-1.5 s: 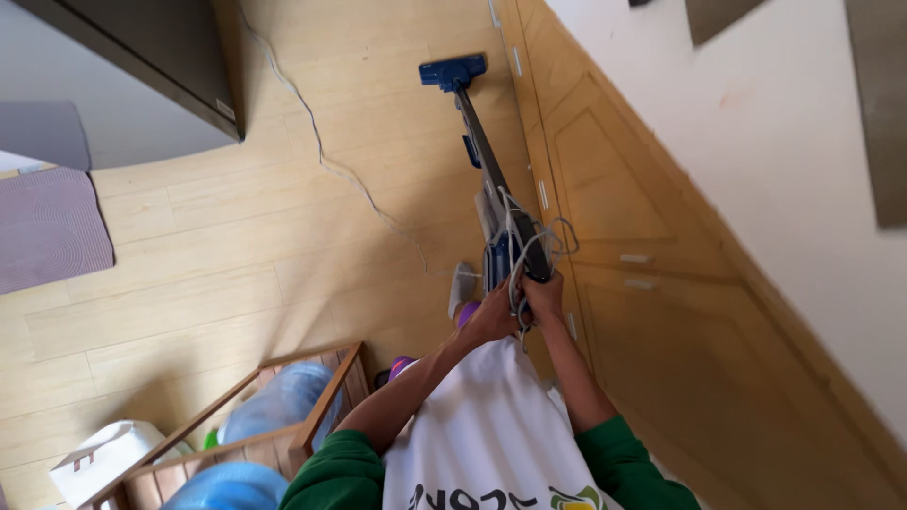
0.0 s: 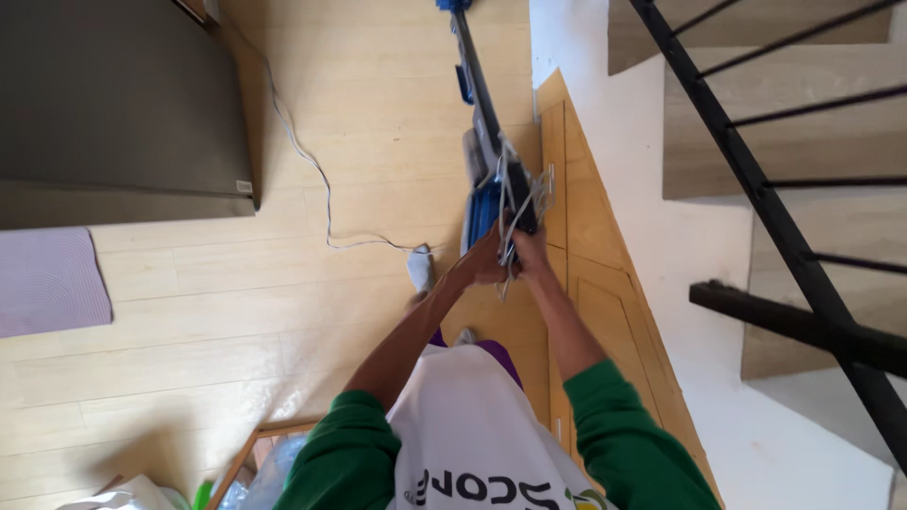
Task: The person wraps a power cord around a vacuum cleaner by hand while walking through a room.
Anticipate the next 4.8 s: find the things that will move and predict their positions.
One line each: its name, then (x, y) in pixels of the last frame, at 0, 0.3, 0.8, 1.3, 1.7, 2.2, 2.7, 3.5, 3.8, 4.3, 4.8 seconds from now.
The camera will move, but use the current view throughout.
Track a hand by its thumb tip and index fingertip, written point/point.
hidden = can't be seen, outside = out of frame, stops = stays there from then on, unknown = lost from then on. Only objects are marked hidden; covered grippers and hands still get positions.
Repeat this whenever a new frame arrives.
blue stick vacuum cleaner: (492, 153) (506, 251) (540, 326) (522, 239) (469, 140) (447, 27) outside outside outside outside outside
gray power cord: (513, 201) (534, 292) (573, 369) (554, 282) (491, 182) (476, 71) outside outside outside outside outside
left hand: (518, 274)/(506, 208) (551, 372)/(526, 302) (594, 454)/(576, 394) (570, 358)/(558, 303) (497, 268)/(496, 227) (492, 151)/(480, 94) (456, 0)/outside outside (417, 75)/(411, 79) (480, 155)/(467, 113) (366, 212)/(354, 207)
right hand: (503, 226)/(504, 227) (528, 316)/(527, 309) (563, 391)/(563, 387) (547, 309)/(550, 305) (483, 221)/(484, 219) (474, 112)/(475, 110) outside outside (414, 30)/(422, 28) outside outside

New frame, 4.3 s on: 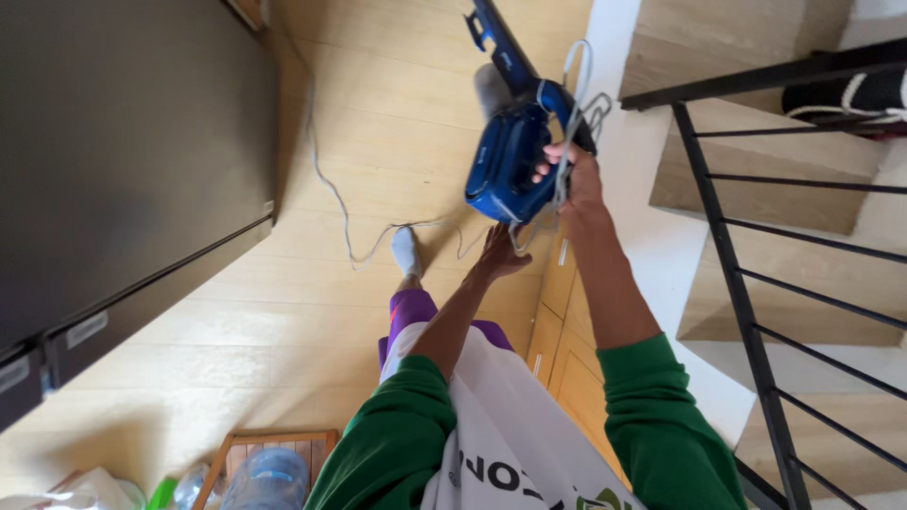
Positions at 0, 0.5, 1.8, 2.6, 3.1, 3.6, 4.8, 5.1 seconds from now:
blue stick vacuum cleaner: (522, 96) (543, 86) (523, 115) (538, 107) (524, 109) (528, 97) (529, 126) (515, 135)
gray power cord: (572, 135) (592, 128) (547, 162) (559, 159) (550, 152) (545, 143) (549, 167) (535, 179)
left hand: (529, 260)/(524, 216) (407, 281)/(393, 271) (520, 195)/(527, 185) (505, 218)/(501, 218) (535, 182)/(546, 168) (494, 251)/(476, 215) (519, 227)/(517, 213) (518, 237)/(510, 208)
right hand: (553, 145)/(558, 152) (581, 130)/(580, 136) (538, 162)/(534, 157) (547, 162)/(547, 157) (532, 150)/(531, 151) (539, 141)/(540, 142) (531, 182)/(532, 178) (521, 190)/(520, 186)

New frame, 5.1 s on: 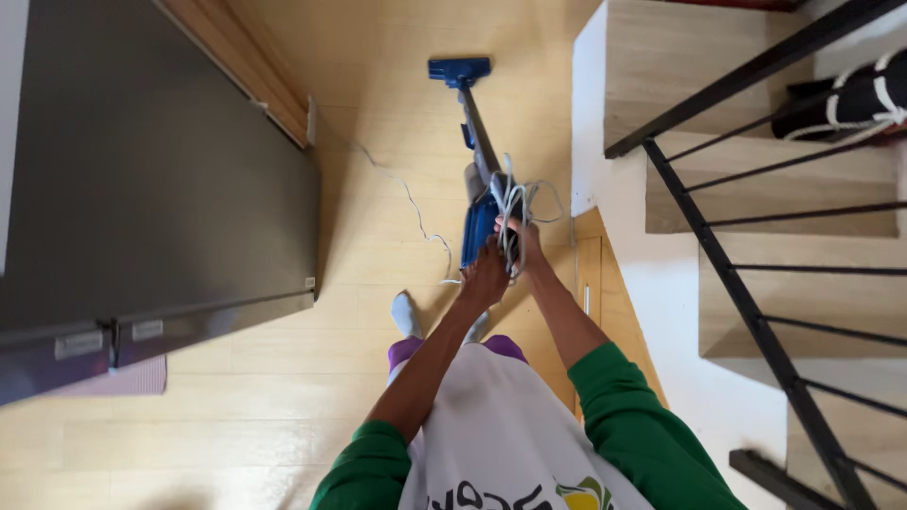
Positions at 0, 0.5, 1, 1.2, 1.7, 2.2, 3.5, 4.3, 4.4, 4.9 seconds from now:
blue stick vacuum cleaner: (486, 173) (471, 152) (470, 79) (471, 52) outside (440, 16) (526, 166) (542, 109) (529, 108) (466, 27)
gray power cord: (510, 207) (492, 189) (489, 117) (480, 88) outside (463, 68) (563, 189) (570, 133) (557, 135) (496, 65)
left hand: (504, 259)/(494, 235) (482, 250)/(477, 248) (475, 175)/(476, 179) (470, 143)/(467, 140) (452, 60)/(449, 64) (458, 54)/(469, 68) (558, 202)/(564, 221) (592, 145)/(594, 167) (577, 136)/(576, 158) (491, 92)/(496, 91)
right hand: (498, 216)/(500, 216) (470, 198)/(480, 196) (470, 128)/(477, 131) (465, 104)/(473, 105) (450, 22)/(457, 26) (451, 94)/(451, 84) (563, 228)/(563, 224) (592, 179)/(590, 165) (573, 178)/(571, 171) (498, 87)/(493, 82)

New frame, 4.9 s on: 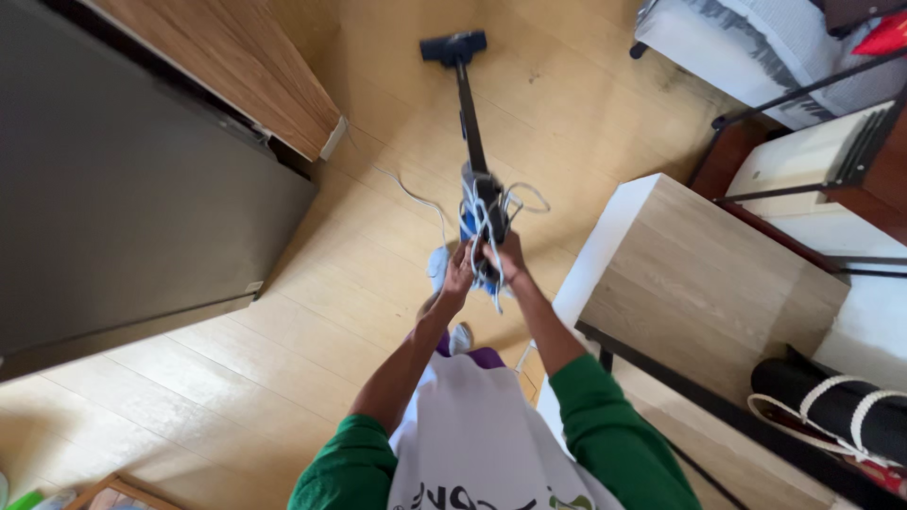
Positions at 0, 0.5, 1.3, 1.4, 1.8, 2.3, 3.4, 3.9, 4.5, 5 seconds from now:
blue stick vacuum cleaner: (479, 173) (476, 102) (571, 139) (582, 129) (594, 82) (568, 0) outside outside outside outside
gray power cord: (490, 221) (497, 154) (624, 179) (635, 164) (652, 112) (618, 16) outside outside outside outside
left hand: (471, 245)/(481, 242) (473, 180)/(479, 182) (610, 189)/(611, 198) (623, 177)/(625, 187) (644, 125)/(641, 126) (619, 36)/(618, 50) outside outside outside outside
right hand: (481, 242)/(480, 234) (485, 175)/(489, 170) (626, 217)/(621, 204) (641, 203)/(633, 186) (670, 150)/(669, 143) (649, 48)/(636, 37) outside outside outside outside

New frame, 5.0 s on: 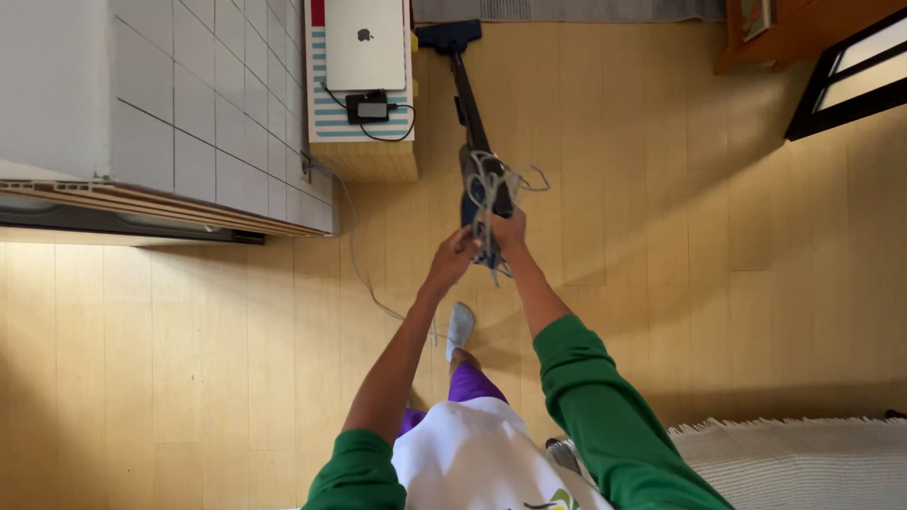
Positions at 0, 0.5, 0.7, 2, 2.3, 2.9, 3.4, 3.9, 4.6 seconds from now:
blue stick vacuum cleaner: (478, 156) (467, 283) (446, 319) (489, 154) (464, 226) (393, 395) outside outside (529, 463)
gray power cord: (492, 190) (478, 326) (462, 369) (502, 194) (483, 286) (427, 455) outside outside (570, 506)
left hand: (479, 241)/(477, 227) (463, 330)/(470, 325) (445, 362)/(451, 379) (402, 258)/(412, 252) (400, 326)/(402, 312) (367, 401)/(368, 382) (394, 480)/(395, 461) outside outside
right hand: (483, 212)/(490, 213) (459, 358)/(469, 347) (439, 387)/(443, 382) (491, 209)/(493, 214) (466, 299)/(471, 299) (386, 490)/(386, 493) outside outside outside

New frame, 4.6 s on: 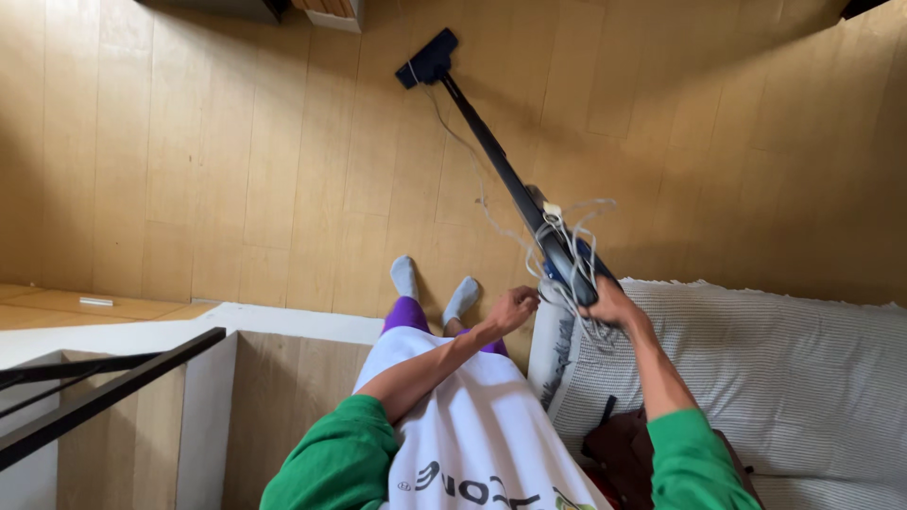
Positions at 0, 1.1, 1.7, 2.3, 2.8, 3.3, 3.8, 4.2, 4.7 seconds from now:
blue stick vacuum cleaner: (536, 220) (331, 130) (368, 215) (333, 138) (350, 140) (410, 239) (401, 216) (390, 145) (381, 212)
gray power cord: (570, 264) (342, 190) (393, 286) (345, 194) (367, 194) (445, 333) (420, 299) (393, 217) (371, 298)
left hand: (531, 299)/(537, 297) (342, 182)/(328, 163) (394, 291)/(403, 294) (336, 193)/(348, 206) (369, 199)/(378, 189) (452, 330)/(451, 323) (421, 302)/(418, 302) (397, 226)/(396, 230) (375, 300)/(382, 297)
right hand: (574, 311)/(576, 281) (323, 193)/(323, 179) (386, 304)/(382, 294) (339, 214)/(340, 207) (359, 206)/(360, 204) (438, 359)/(443, 341) (423, 299)/(422, 295) (387, 224)/(391, 219) (366, 298)/(371, 290)

